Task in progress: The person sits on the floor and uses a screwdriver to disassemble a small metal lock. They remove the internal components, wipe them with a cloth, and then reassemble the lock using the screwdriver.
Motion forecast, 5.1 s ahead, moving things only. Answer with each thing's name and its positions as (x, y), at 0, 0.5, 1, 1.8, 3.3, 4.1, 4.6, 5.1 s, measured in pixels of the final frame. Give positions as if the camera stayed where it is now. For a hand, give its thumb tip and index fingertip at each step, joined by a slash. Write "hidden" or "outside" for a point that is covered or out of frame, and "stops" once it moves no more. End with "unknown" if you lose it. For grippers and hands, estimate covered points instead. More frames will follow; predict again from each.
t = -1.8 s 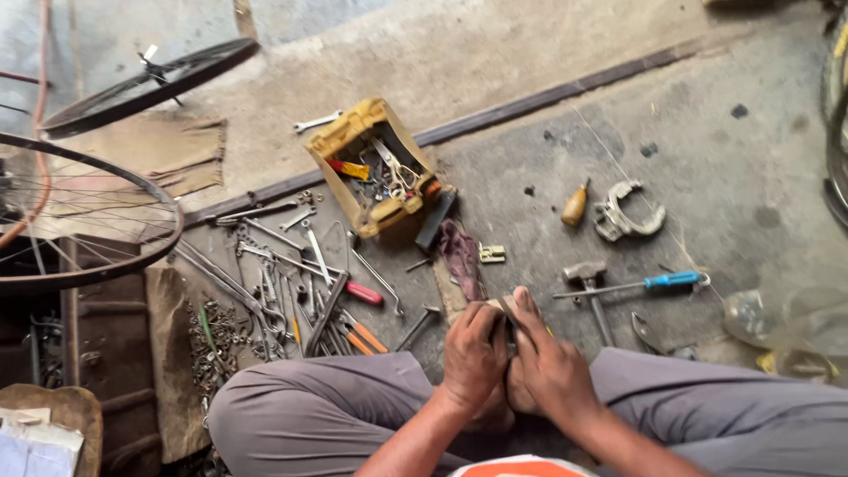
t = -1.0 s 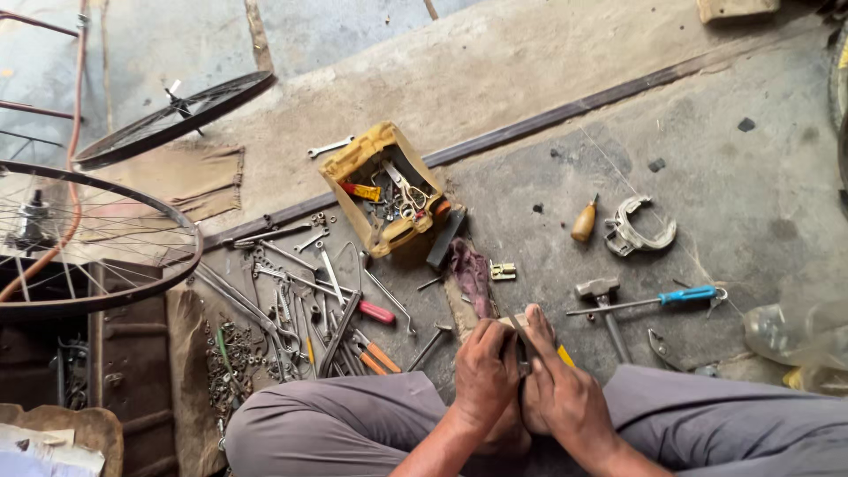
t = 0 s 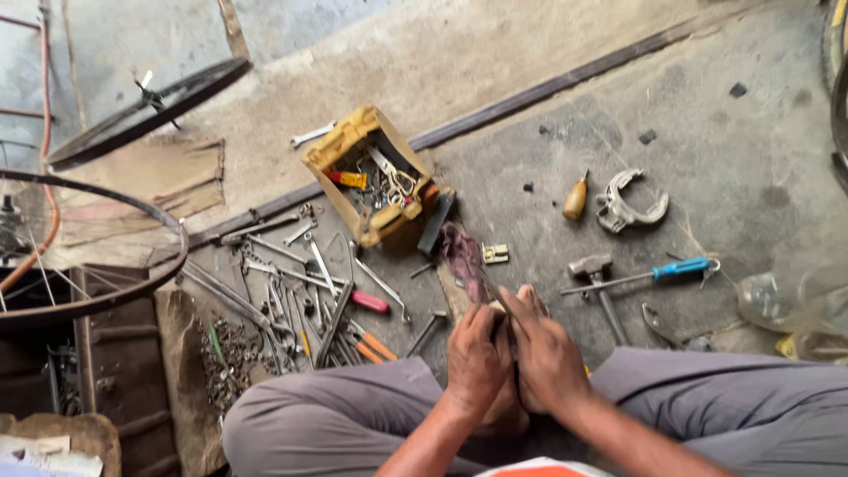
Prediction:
slim metal hand file: (496, 295) (489, 291) (510, 324) (520, 318) (514, 318) (508, 310) (512, 323) (515, 318)
left hand: (505, 320)/(504, 319) (503, 326)/(502, 325) (502, 325)/(499, 323) (505, 331)/(503, 317) stops
right hand: (518, 326)/(507, 286) (521, 333)/(512, 296) (526, 347)/(516, 302) (530, 335)/(522, 299) (528, 341)/(520, 301) (523, 334)/(515, 294) (520, 343)/(515, 297) (519, 327)/(514, 289)

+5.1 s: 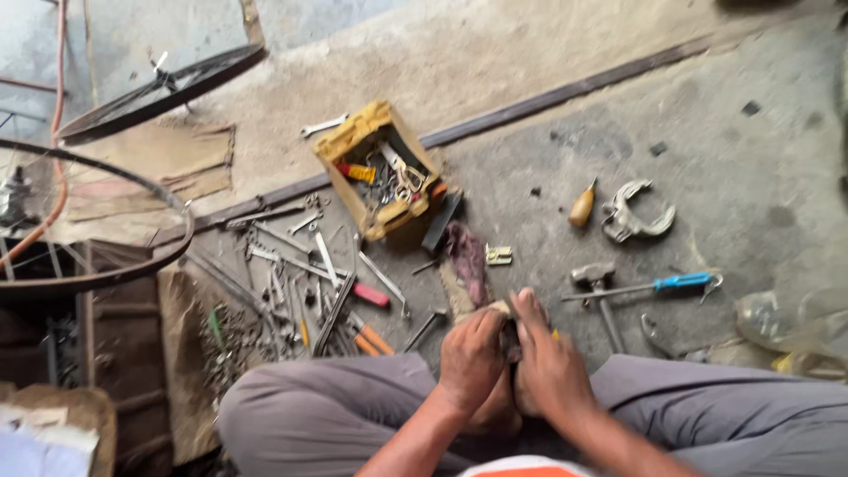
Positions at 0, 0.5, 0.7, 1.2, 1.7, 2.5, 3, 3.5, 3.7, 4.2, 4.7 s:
slim metal hand file: (514, 310) (490, 277) (508, 304) (516, 312) (480, 274) (594, 217) (636, 186) (624, 202) (601, 233) (533, 301) (518, 306)
small metal key: hidden hidden hidden hidden hidden (506, 236) (541, 243) (538, 259) (531, 274) (505, 311) (502, 312)
left hand: (498, 326)/(503, 314) (498, 331)/(501, 315) (498, 325)/(502, 309) (497, 323)/(501, 310) (491, 320)/(496, 310) (500, 250)/(491, 243) (538, 261)/(527, 257) (522, 269)/(519, 265) (529, 289)/(519, 280) (493, 323)/(491, 315) (495, 323)/(496, 314)
right hand: (518, 320)/(514, 281) (513, 319)/(507, 280) (525, 332)/(520, 286) (524, 324)/(520, 281) (508, 301)/(499, 274) (579, 259)/(569, 248) (574, 242)/(559, 226) (577, 241)/(558, 251) (552, 274)/(546, 260) (550, 323)/(543, 311) (526, 329)/(522, 297)

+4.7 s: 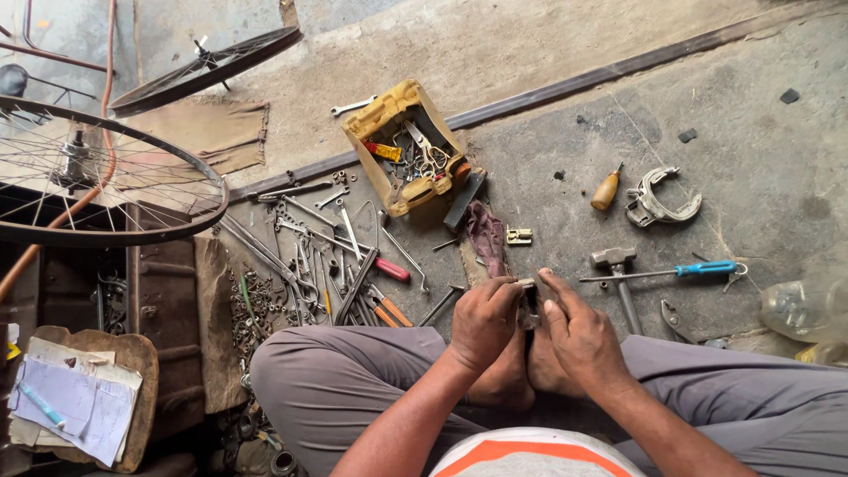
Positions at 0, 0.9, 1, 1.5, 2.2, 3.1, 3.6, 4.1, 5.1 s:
slim metal hand file: (542, 282) (531, 277) (534, 285) (525, 272) (534, 285) (535, 272) (547, 272) (538, 282) (533, 284)
right hand: (548, 304)/(546, 273) (537, 297)/(533, 262) (541, 304)/(537, 265) (535, 293)/(528, 261) (542, 301)/(540, 267) (544, 284)/(535, 258) (554, 290)/(548, 262) (545, 302)/(543, 263) (540, 301)/(537, 263)

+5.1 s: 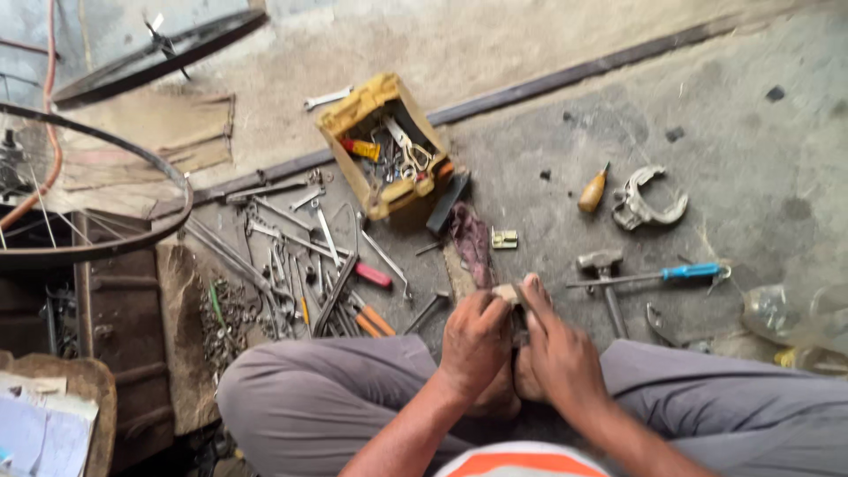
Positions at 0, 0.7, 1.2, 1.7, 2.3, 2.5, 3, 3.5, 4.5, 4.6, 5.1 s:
slim metal hand file: (521, 299) (521, 293) (528, 307) (527, 305) (535, 273) (555, 286) (526, 298) (525, 293) (538, 277) (532, 292) (547, 282)
left hand: (505, 312)/(506, 306) (508, 312)/(504, 308) (512, 309)/(506, 307) (511, 309)/(509, 305) (513, 298)/(509, 292) stops
right hand: (528, 317)/(524, 276) (530, 314)/(527, 274) (540, 333)/(540, 286) (538, 325)/(535, 286) (544, 291)/(539, 263) (561, 309)/(559, 275) (535, 320)/(536, 278) (533, 315)/(530, 277) (546, 305)/(546, 277) (542, 316)/(538, 275) (555, 298)/(551, 268)

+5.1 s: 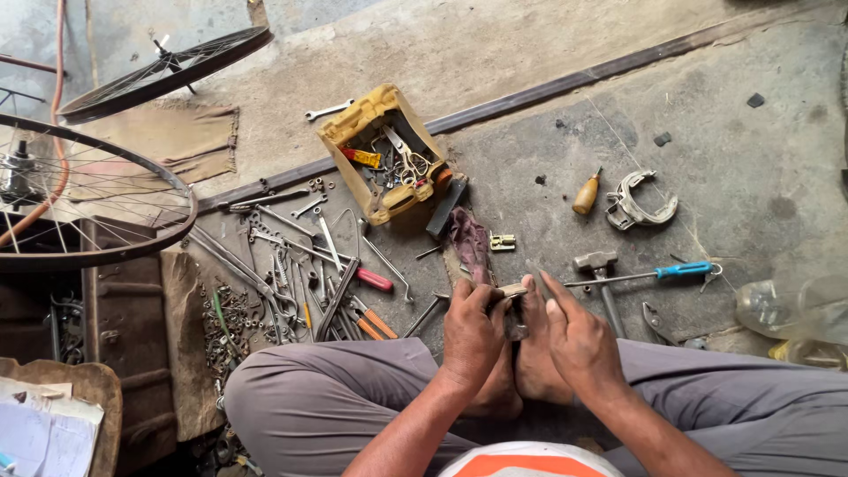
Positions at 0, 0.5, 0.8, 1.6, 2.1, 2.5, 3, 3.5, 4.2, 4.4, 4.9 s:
slim metal hand file: (542, 285) (522, 295) (516, 299) (516, 297) (523, 305) (519, 290) (523, 297) (525, 303) (522, 301) (524, 294) (515, 279)
right hand: (550, 301)/(545, 272) (532, 324)/(528, 282) (526, 318)/(522, 279) (526, 318)/(520, 282) (534, 331)/(532, 287) (529, 314)/(526, 277) (531, 317)/(530, 277) (532, 321)/(533, 280) (534, 330)/(532, 287) (533, 316)/(529, 278) (526, 310)/(524, 274)

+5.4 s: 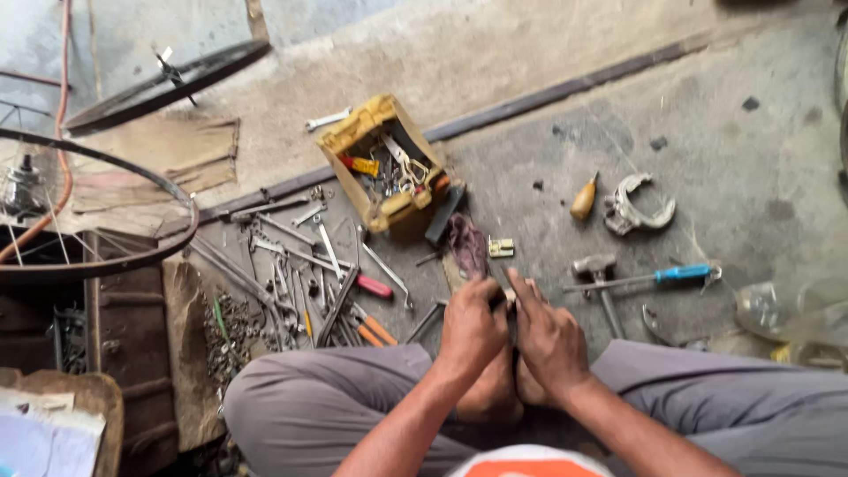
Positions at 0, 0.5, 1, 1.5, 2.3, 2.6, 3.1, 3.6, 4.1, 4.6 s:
slim metal hand file: (507, 276) (523, 297) (517, 294) (513, 289) (511, 287) (510, 286) (570, 259) (547, 301) (549, 297) (566, 317)
small metal key: hidden hidden hidden hidden hidden hidden (510, 298) (515, 253) (514, 134) (536, 154)
left hand: (506, 307)/(501, 301) (505, 306)/(501, 305) (501, 314)/(503, 303) (502, 314)/(502, 304) (505, 310)/(501, 305) (504, 306)/(498, 304) (504, 302)/(499, 299) (507, 271)/(511, 253) (499, 180)/(488, 166) (519, 197)/(510, 187)
right hand: (520, 308)/(517, 270) (529, 316)/(527, 277) (528, 318)/(522, 279) (520, 310)/(516, 275) (522, 313)/(519, 275) (520, 310)/(516, 272) (581, 274)/(582, 260) (563, 313)/(559, 300) (551, 312)/(555, 299) (551, 272)/(554, 267)

